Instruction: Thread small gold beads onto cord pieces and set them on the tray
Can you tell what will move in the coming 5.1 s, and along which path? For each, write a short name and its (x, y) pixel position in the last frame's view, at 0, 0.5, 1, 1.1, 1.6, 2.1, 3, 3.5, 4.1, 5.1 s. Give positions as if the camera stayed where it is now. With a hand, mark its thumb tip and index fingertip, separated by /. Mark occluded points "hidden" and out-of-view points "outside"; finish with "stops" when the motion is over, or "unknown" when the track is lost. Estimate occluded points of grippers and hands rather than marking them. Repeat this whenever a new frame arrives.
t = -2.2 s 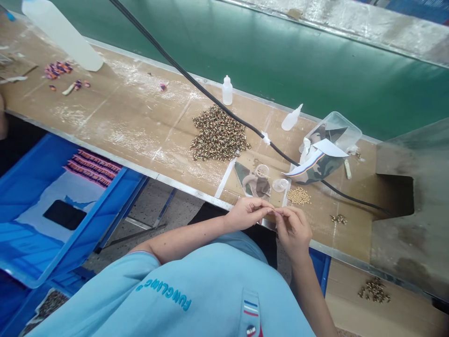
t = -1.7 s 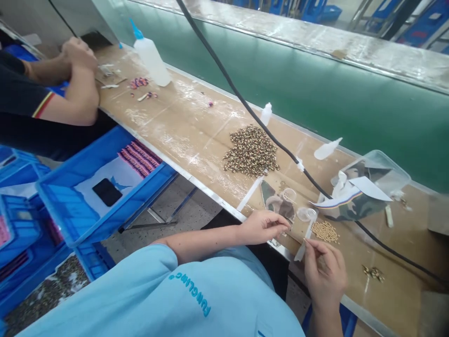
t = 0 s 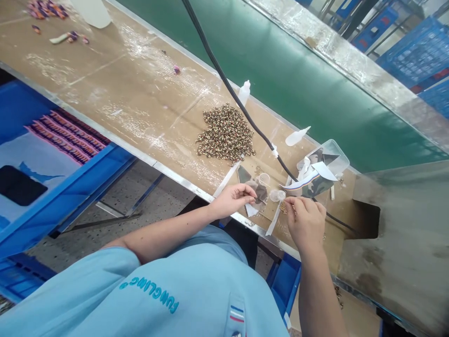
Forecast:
thin pick stick: (284, 200) (281, 197) (281, 198) (282, 198) (272, 206) (266, 209) (263, 207) (263, 214) (265, 216) (293, 219)
small metallic gold bead: (255, 198) (254, 196) (255, 197) (255, 197) (262, 204) (263, 206) (260, 206) (261, 211) (262, 214) (264, 213)
left hand: (257, 199)/(255, 198) (254, 195)/(254, 196) (256, 197)/(252, 196) (256, 197)/(252, 196) (265, 205)/(259, 203) (266, 207)/(258, 204) (265, 206)/(257, 203) (265, 212)/(257, 209) (265, 214)/(258, 213) (267, 216)/(262, 214)
right hand: (287, 201)/(287, 202) (285, 197)/(285, 201) (284, 196)/(285, 201) (286, 197)/(286, 200) (277, 208)/(275, 210) (266, 209)/(265, 211) (267, 215)/(262, 206) (263, 216)/(263, 216) (264, 219)/(262, 218) (296, 223)/(294, 224)

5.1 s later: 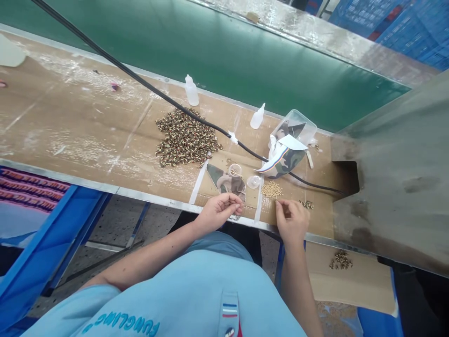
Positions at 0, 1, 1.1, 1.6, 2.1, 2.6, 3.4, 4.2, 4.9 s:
thin pick stick: (276, 199) (258, 201) (253, 203) (251, 206) stops
left hand: (243, 206)/(240, 205) (248, 206)/(247, 205) (250, 205)/(250, 205) (249, 207)/(248, 211) (247, 206)/(246, 212) (246, 206)/(245, 212) (245, 206)/(245, 213) (244, 207)/(244, 214) (231, 194)/(233, 196)
right hand: (279, 203)/(279, 204) (262, 204)/(261, 204) (256, 205)/(254, 206) (252, 209)/(250, 206) (250, 209)/(248, 208) (251, 209)/(247, 208) (251, 210)/(248, 208) (251, 211)/(248, 210) (257, 207)/(256, 206)

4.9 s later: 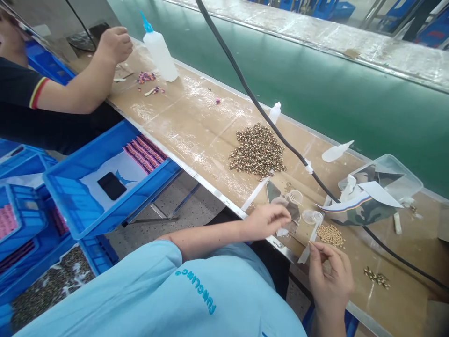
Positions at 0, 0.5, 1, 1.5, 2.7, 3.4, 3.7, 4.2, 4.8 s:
thin pick stick: (302, 241) (319, 235) (324, 228) (321, 219) (324, 222) (301, 236) stops
small metallic gold bead: hidden (261, 175) (288, 214) (287, 218) (291, 220) (296, 233) stops
left hand: (288, 219)/(288, 221) (259, 179)/(262, 181) (289, 215)/(284, 213) (291, 225)/(286, 220) (293, 223)/(289, 220) (300, 234)/(290, 227) stops
right hand: (313, 246)/(312, 244) (321, 237)/(319, 238) (327, 230)/(324, 231) (324, 219)/(321, 221) (329, 221)/(325, 223) (304, 237)/(300, 238) (302, 237)/(298, 238) (300, 238)/(297, 236) (300, 246)/(294, 233)

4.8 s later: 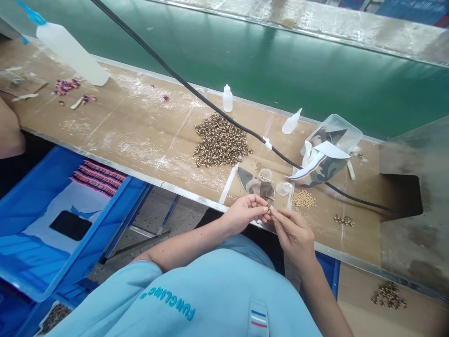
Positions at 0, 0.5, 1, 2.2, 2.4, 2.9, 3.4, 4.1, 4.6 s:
white and camouflage cloth scrap: (320, 163) (320, 163) (320, 163) (320, 163) (320, 163) (322, 163) (346, 164) (341, 164) (347, 164)
thin pick stick: (274, 212) (278, 217) (278, 220) (291, 217) hidden hidden hidden hidden hidden
small metallic gold bead: (270, 209) (274, 215) (275, 218) (281, 213) (284, 199) (322, 165) (338, 159) (342, 158) (339, 160)
left hand: (272, 209)/(264, 206) (277, 215)/(270, 214) (275, 218)/(271, 218) (276, 218)/(279, 217) (281, 204)/(280, 201) (314, 166)/(319, 167) (333, 161)/(335, 162) (333, 161)/(338, 162) (329, 161)/(333, 165)
right hand: (277, 219)/(269, 210) (278, 220)/(276, 217) (279, 223)/(278, 221) (298, 219)/(299, 216) (338, 194)/(339, 188) (345, 152)/(340, 151) (353, 163)/(347, 156) (359, 161)/(347, 155) (352, 164)/(342, 160)

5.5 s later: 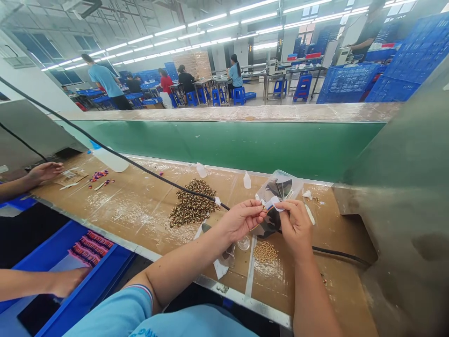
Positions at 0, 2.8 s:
white and camouflage cloth scrap: (272, 212) (213, 242)
small metallic gold bead: (265, 209) (190, 290)
left hand: (264, 209)/(261, 205) (181, 299)/(199, 278)
right hand: (283, 209)/(275, 208) (223, 306)/(228, 293)

